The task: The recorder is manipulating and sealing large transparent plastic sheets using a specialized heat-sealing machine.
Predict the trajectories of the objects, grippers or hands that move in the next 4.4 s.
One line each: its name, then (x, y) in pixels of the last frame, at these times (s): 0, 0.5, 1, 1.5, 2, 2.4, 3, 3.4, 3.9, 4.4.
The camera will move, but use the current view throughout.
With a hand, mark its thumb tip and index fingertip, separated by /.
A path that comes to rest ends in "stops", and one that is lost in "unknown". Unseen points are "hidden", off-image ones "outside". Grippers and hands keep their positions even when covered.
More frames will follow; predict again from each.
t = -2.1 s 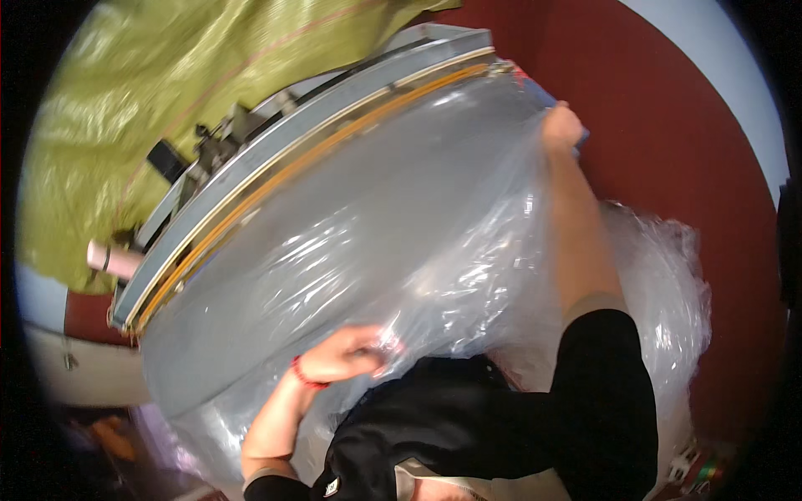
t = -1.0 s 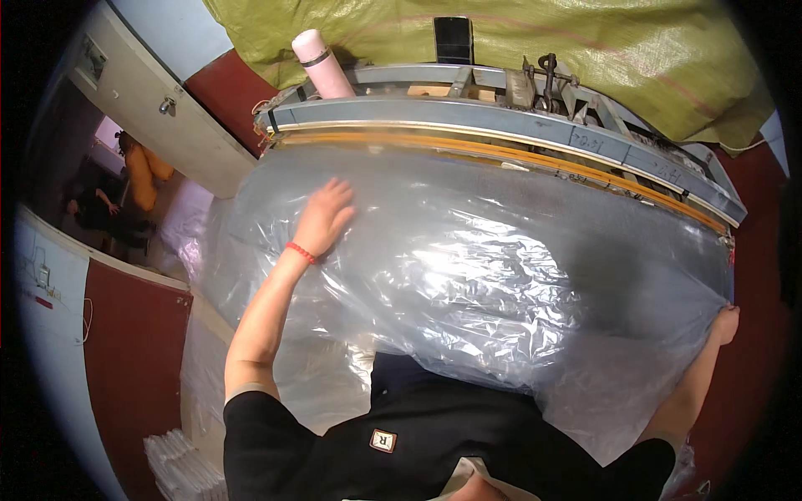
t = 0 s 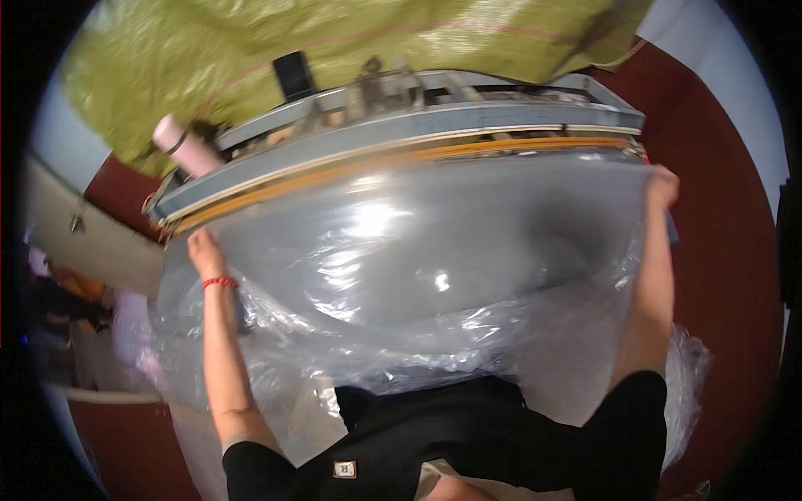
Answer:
large transparent plastic sheet: (426, 269) (429, 253) (416, 259) (336, 302) (310, 359) (362, 350) (358, 304) (392, 290) (479, 284) (459, 282)
left hand: (204, 229)/(208, 233) (197, 216)/(197, 224) (192, 224)/(194, 226) (192, 290)/(190, 286) (244, 364)/(248, 359) (260, 393)/(260, 384) (194, 268)/(187, 260) (200, 249)/(185, 241) (578, 301)/(581, 251) (180, 286)/(167, 253)
right hand: (657, 167)/(658, 174) (614, 141)/(618, 146) (617, 142)/(615, 142) (579, 111)/(583, 96) (339, 232)/(343, 231) (680, 201)/(677, 197) (665, 203)/(667, 208) (669, 212)/(674, 217) (654, 201)/(658, 207) (662, 201)/(663, 208)

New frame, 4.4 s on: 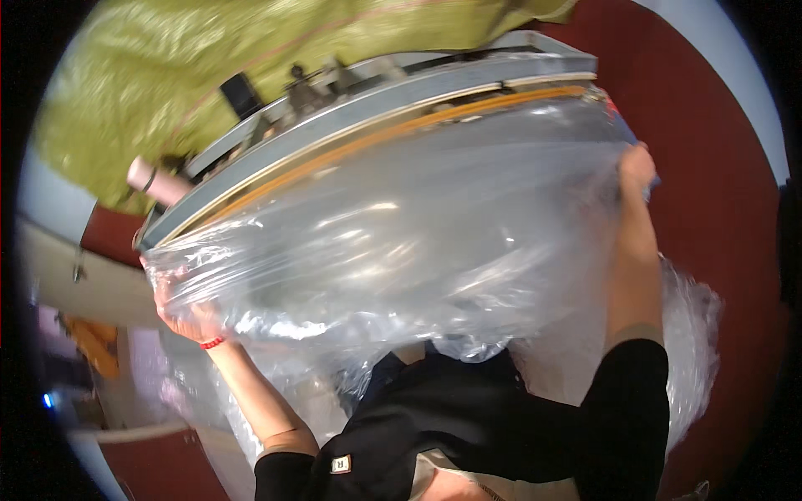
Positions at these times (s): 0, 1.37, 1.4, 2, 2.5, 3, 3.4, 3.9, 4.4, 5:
large transparent plastic sheet: (407, 257) (368, 289) (368, 291) (367, 282) (391, 241) (392, 241) (384, 251) (328, 301) (290, 333) (335, 302)
left hand: (167, 298)/(155, 273) (268, 286)/(246, 265) (266, 286)/(244, 266) (216, 247)/(215, 246) (183, 242)/(187, 249) (179, 247)/(182, 248) (189, 254)/(196, 260) (241, 253)/(243, 256) (238, 266)/(225, 272) (276, 390)/(271, 380)
right hand: (638, 146)/(641, 153) (636, 145)/(644, 150) (637, 145)/(646, 151) (666, 143)/(662, 141) (570, 93)/(573, 98) (582, 94)/(586, 95) (622, 117)/(622, 117) (420, 128)/(413, 105) (248, 267)/(242, 270) (610, 130)/(609, 133)

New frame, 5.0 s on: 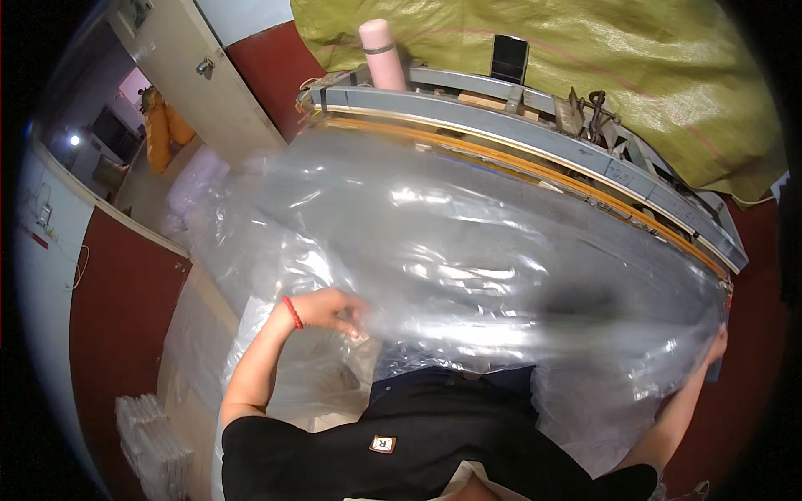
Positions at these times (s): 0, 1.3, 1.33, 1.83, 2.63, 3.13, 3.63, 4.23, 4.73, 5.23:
large transparent plastic sheet: (464, 282) (413, 275) (413, 276) (456, 270) (575, 328) (565, 372) (500, 324) (503, 291) (507, 292) (555, 292)
left hand: (353, 313)/(356, 302) (298, 191)/(288, 186) (308, 189)/(300, 183) (335, 155)/(321, 138) (646, 394)/(654, 376) (486, 479)/(538, 490) (208, 177)/(209, 156) (410, 210)/(414, 177) (444, 172)/(444, 158) (389, 129)/(392, 137)
right hand: (722, 323)/(720, 324) (724, 323)/(725, 328) (724, 324)/(724, 328) (730, 342)/(729, 348) (729, 333)/(725, 340) (726, 333)/(724, 336) (726, 332)/(724, 336) (728, 338)/(726, 343) (742, 367)/(739, 362) (737, 302)/(734, 301)

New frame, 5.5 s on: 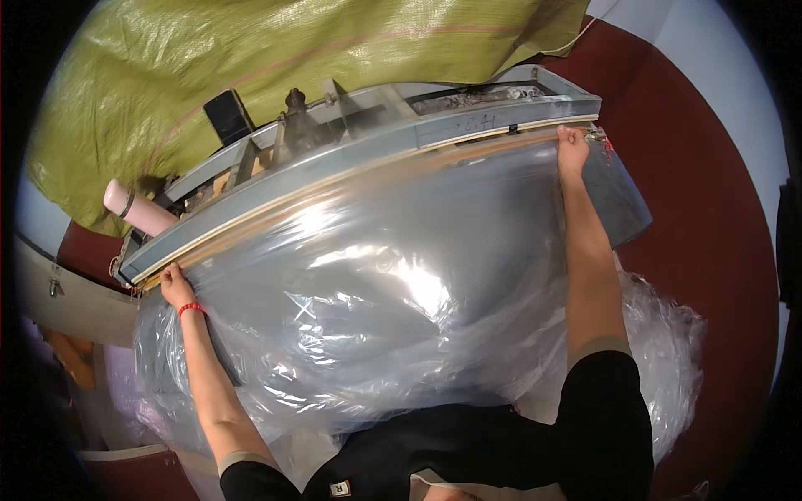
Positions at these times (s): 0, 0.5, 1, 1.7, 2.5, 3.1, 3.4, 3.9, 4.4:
large transparent plastic sheet: (388, 288) (379, 299) (310, 346) (374, 353) (377, 353) (365, 338) (374, 347) stops
left hand: (172, 263)/(176, 269) (169, 270)/(169, 273) (133, 335)/(130, 336) (267, 416)/(258, 403) (269, 415)/(269, 401) (260, 381)/(241, 334) (245, 363)/(228, 346) (270, 342)/(264, 332) (234, 292)/(228, 287)
right hand: (559, 127)/(559, 132) (576, 131)/(577, 132) (323, 235)/(327, 226) (599, 185)/(608, 191) (598, 185)/(606, 191) (620, 206)/(626, 211) (633, 215)/(637, 221) stops

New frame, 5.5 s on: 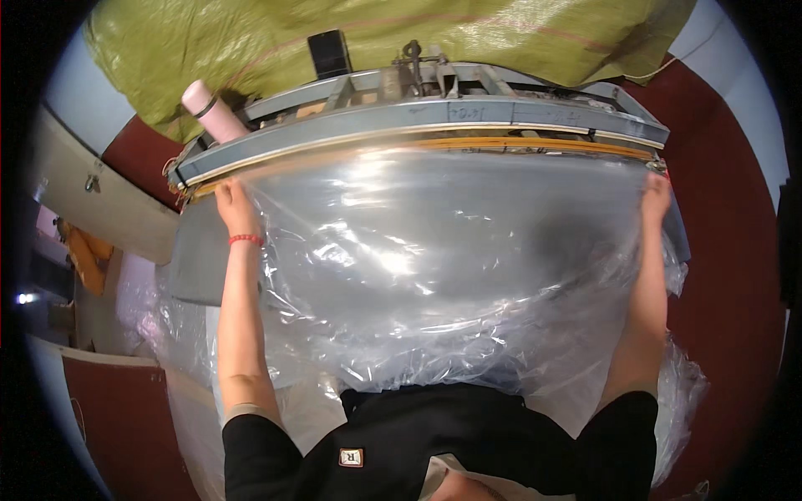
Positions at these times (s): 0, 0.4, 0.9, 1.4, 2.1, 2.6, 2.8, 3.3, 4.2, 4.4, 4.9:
large transparent plastic sheet: (439, 269) (433, 260) (426, 265) (433, 287) (392, 345) (427, 327) (369, 310) (385, 292) (496, 280) (500, 281) (533, 285)
left hand: (231, 180)/(234, 185) (240, 177)/(240, 184) (221, 196)/(219, 195) (284, 217)/(289, 218) (403, 335)/(402, 310) (290, 351)/(292, 352) (162, 310)/(162, 311) (208, 245)/(194, 231) (562, 377)/(584, 352) (564, 363)/(584, 347) (535, 327)/(541, 319)
right hand: (651, 174)/(651, 177) (618, 149)/(620, 154) (625, 150)/(624, 153) (670, 262)/(674, 264) (378, 191)/(375, 197) (656, 145)/(648, 138) (681, 183)/(678, 182) (673, 217)/(677, 219) (663, 208)/(663, 214) (664, 208)/(664, 214) (659, 204)/(659, 208)

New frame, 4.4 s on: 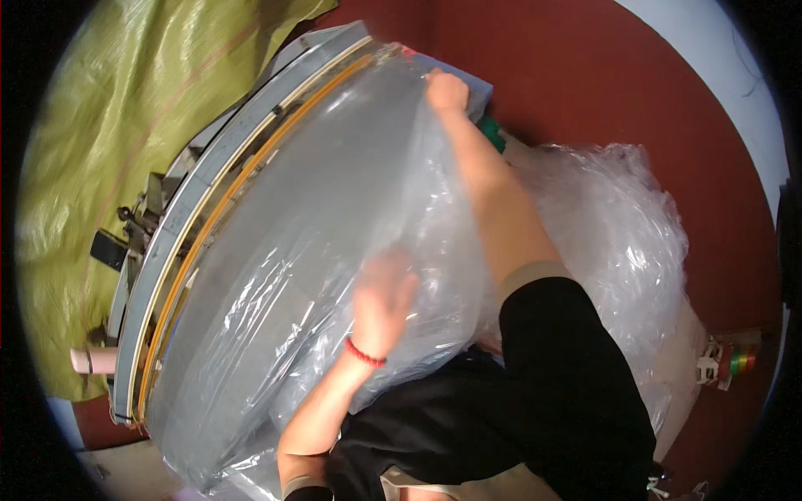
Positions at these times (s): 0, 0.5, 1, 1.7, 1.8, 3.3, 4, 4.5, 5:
large transparent plastic sheet: (351, 276) (354, 265) (309, 333) (272, 377) (271, 379) (269, 310) (252, 346) (255, 386) (300, 358)
left hand: (421, 312)/(424, 282) (379, 300)/(380, 288) (232, 460)/(222, 444) (226, 488)/(206, 476) (230, 495)/(211, 484) (146, 391)/(152, 394) (146, 404)/(145, 404) (193, 456)/(180, 455) (205, 413)/(182, 404)
right hand: (424, 76)/(431, 80) (417, 78)/(422, 80) (424, 76)/(429, 77) (432, 71)/(442, 72) (432, 71)/(442, 72) (348, 71)/(354, 75) (291, 71)/(296, 64) (247, 234)/(253, 227) (407, 95)/(420, 94)

